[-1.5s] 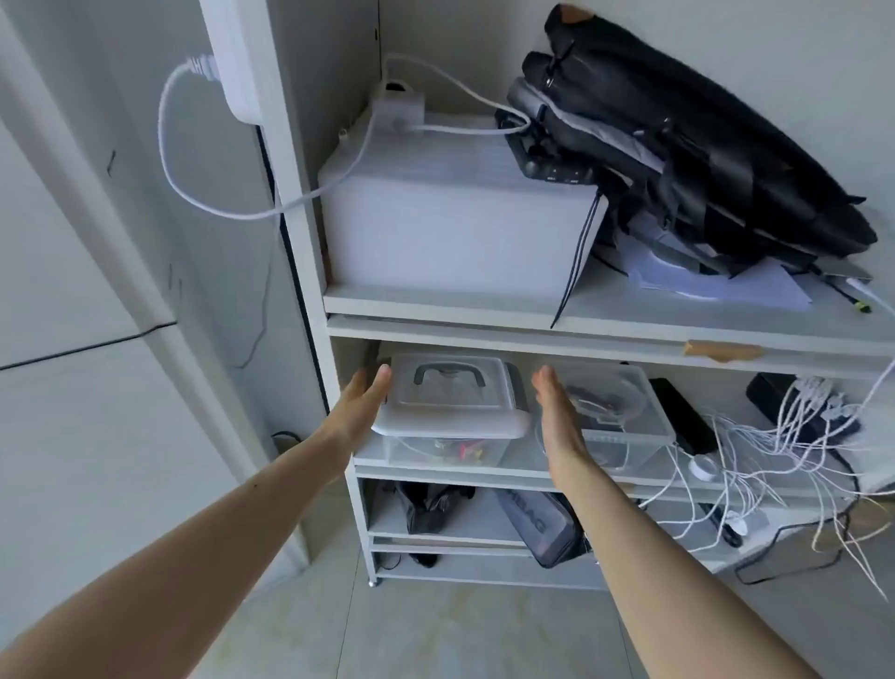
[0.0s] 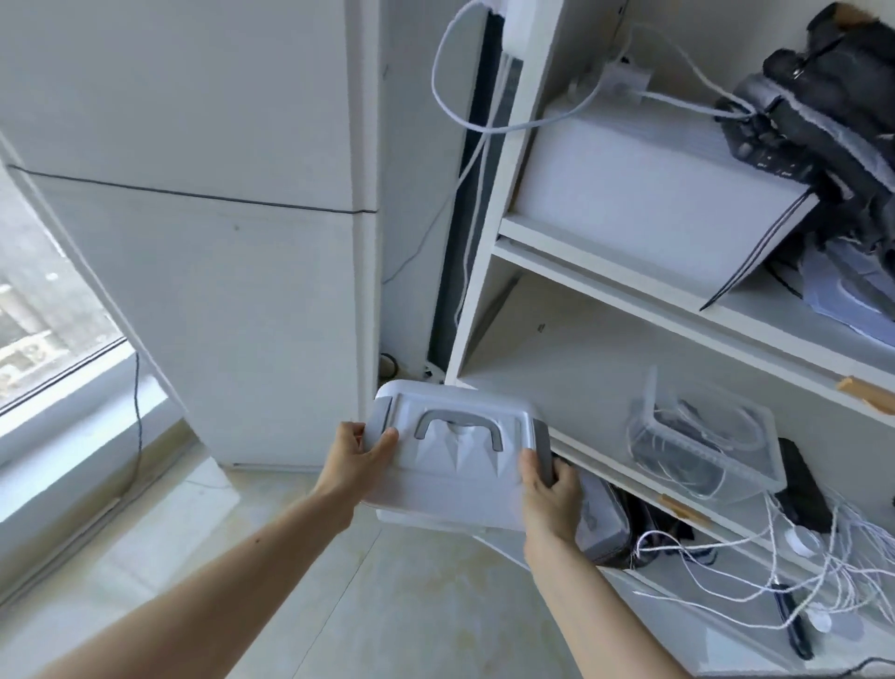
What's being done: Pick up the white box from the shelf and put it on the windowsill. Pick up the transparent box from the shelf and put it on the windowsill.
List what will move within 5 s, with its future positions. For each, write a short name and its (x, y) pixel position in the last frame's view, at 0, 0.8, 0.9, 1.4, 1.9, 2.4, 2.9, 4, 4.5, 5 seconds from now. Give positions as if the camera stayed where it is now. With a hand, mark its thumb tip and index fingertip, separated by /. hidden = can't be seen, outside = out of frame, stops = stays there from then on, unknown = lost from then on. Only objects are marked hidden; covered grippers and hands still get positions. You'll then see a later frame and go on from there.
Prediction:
white box with grey handle: (456, 451) outside outside outside outside outside stops
left hand: (395, 425)/(375, 430) outside outside outside outside outside outside outside (244, 365)/(247, 349) (612, 397)/(598, 378)
right hand: (527, 450)/(533, 461) (68, 416)/(98, 424) (24, 413)/(53, 423) outside (4, 422)/(25, 416) (16, 438)/(33, 429) (10, 438)/(28, 429) outside/(27, 366) (293, 383)/(319, 372) (687, 421)/(699, 416)

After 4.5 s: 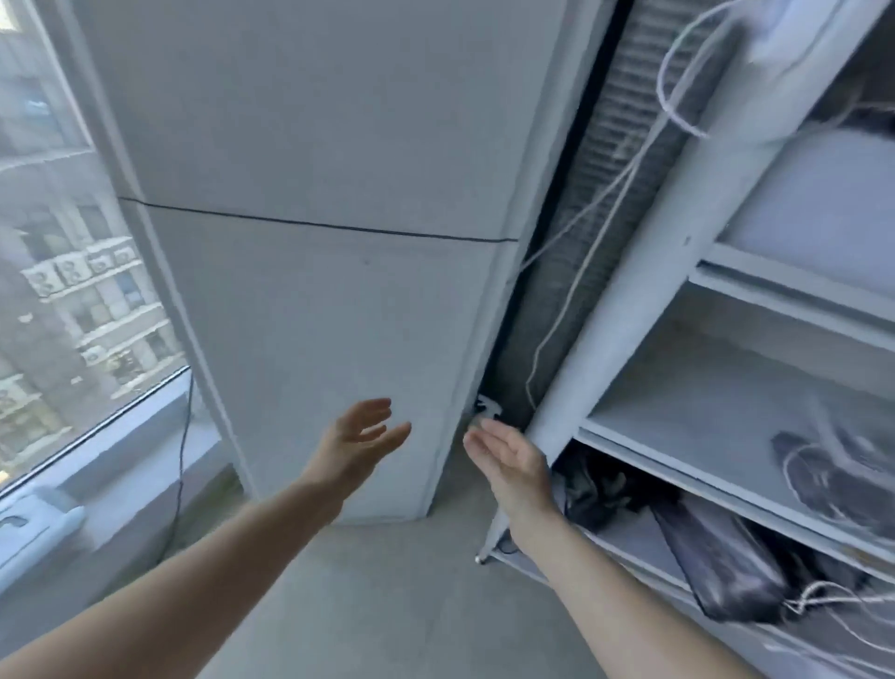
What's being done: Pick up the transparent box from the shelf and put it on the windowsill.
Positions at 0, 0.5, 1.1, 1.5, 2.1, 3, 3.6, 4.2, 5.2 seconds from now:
transparent box of cables: (836, 476) (836, 476) (816, 475) (805, 476) (686, 445) (254, 489) outside outside outside
left hand: (408, 422)/(397, 402) (850, 442)/(803, 417) (892, 435)/(813, 423) (882, 446)/(840, 441) (748, 424)/(706, 418) (150, 505)/(140, 511) outside outside outside
right hand: (466, 440)/(477, 424) outside outside outside (820, 434)/(803, 440) (263, 457)/(289, 452) outside outside outside/(5, 483)

